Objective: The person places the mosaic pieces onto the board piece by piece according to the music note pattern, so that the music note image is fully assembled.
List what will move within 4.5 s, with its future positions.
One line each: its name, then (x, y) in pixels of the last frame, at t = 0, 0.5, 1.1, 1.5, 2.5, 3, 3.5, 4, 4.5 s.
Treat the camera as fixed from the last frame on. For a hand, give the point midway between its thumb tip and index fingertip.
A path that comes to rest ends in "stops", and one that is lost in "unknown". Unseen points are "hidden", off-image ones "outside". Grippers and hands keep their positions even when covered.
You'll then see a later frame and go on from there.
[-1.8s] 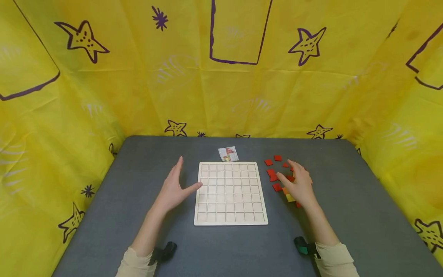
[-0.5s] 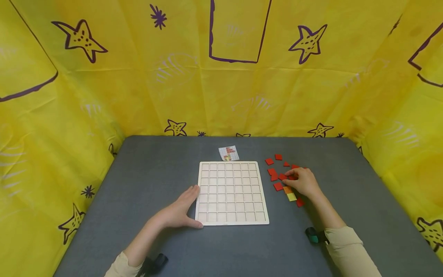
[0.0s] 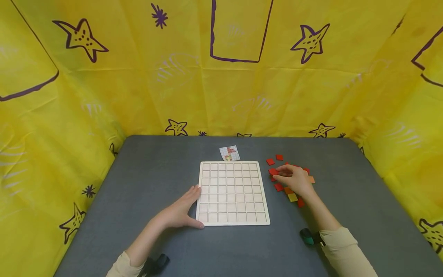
red square tile: (274, 172) (242, 168) (231, 165) stops
red triangle tile: (287, 163) (287, 163) (287, 163) (287, 163) (287, 164) (287, 164) (287, 163) (283, 163) (261, 162)
right hand: (273, 175) (241, 172) (230, 167) (229, 167) (261, 162) (286, 164) (286, 164) (282, 164) (259, 164)

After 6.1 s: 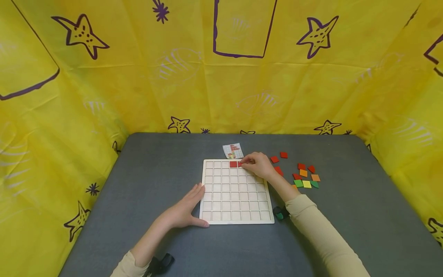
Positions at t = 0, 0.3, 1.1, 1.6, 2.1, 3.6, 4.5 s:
red square tile: (278, 169) (278, 169) (278, 169) (278, 169) (276, 170) (237, 170) (234, 171)
right hand: (239, 165) (243, 164) (279, 166) (280, 170) (278, 173) (237, 172) (242, 167)

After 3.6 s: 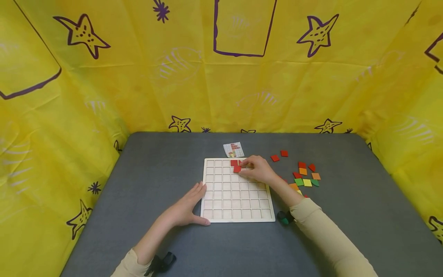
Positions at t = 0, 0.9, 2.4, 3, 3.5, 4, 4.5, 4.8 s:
red square tile: (275, 158) (275, 158) (273, 159) (251, 163) (244, 169) stops
right hand: (237, 171) (242, 166) (274, 161) (253, 167) (245, 171) stops

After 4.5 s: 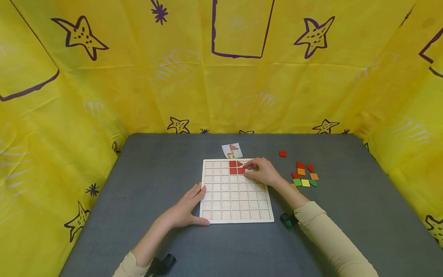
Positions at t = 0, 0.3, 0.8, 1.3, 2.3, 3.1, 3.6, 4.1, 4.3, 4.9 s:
red triangle tile: (276, 178) (276, 178) (276, 178) (276, 178) (277, 175) (266, 170) (251, 168) stops
right hand: (242, 172) (245, 171) (269, 168) (281, 175) (274, 176) (263, 173) (248, 172) (246, 172) (247, 172) (268, 172)

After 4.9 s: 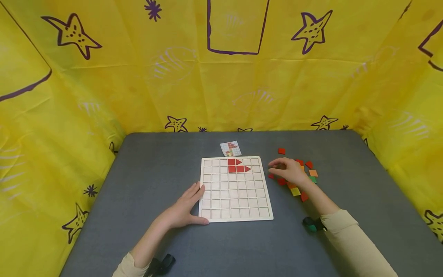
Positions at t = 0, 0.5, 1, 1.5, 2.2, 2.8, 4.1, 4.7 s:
red square tile: (282, 181) (282, 181) (281, 181) (263, 177) (237, 178) (233, 176) stops
right hand: (267, 170) (281, 180) (281, 183) (263, 180) (237, 180) (231, 178) (280, 157) (284, 152)

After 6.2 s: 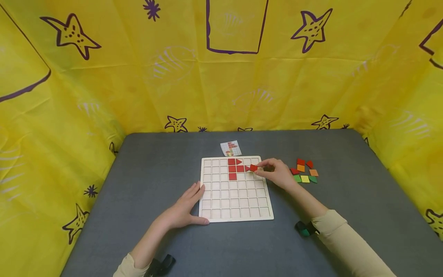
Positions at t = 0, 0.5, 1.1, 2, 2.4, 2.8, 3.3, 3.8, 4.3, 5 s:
red square tile: (253, 168) (244, 175) stops
right hand: (255, 170) (244, 178) (242, 178) (284, 166) (301, 162) (305, 162) (303, 162) stops

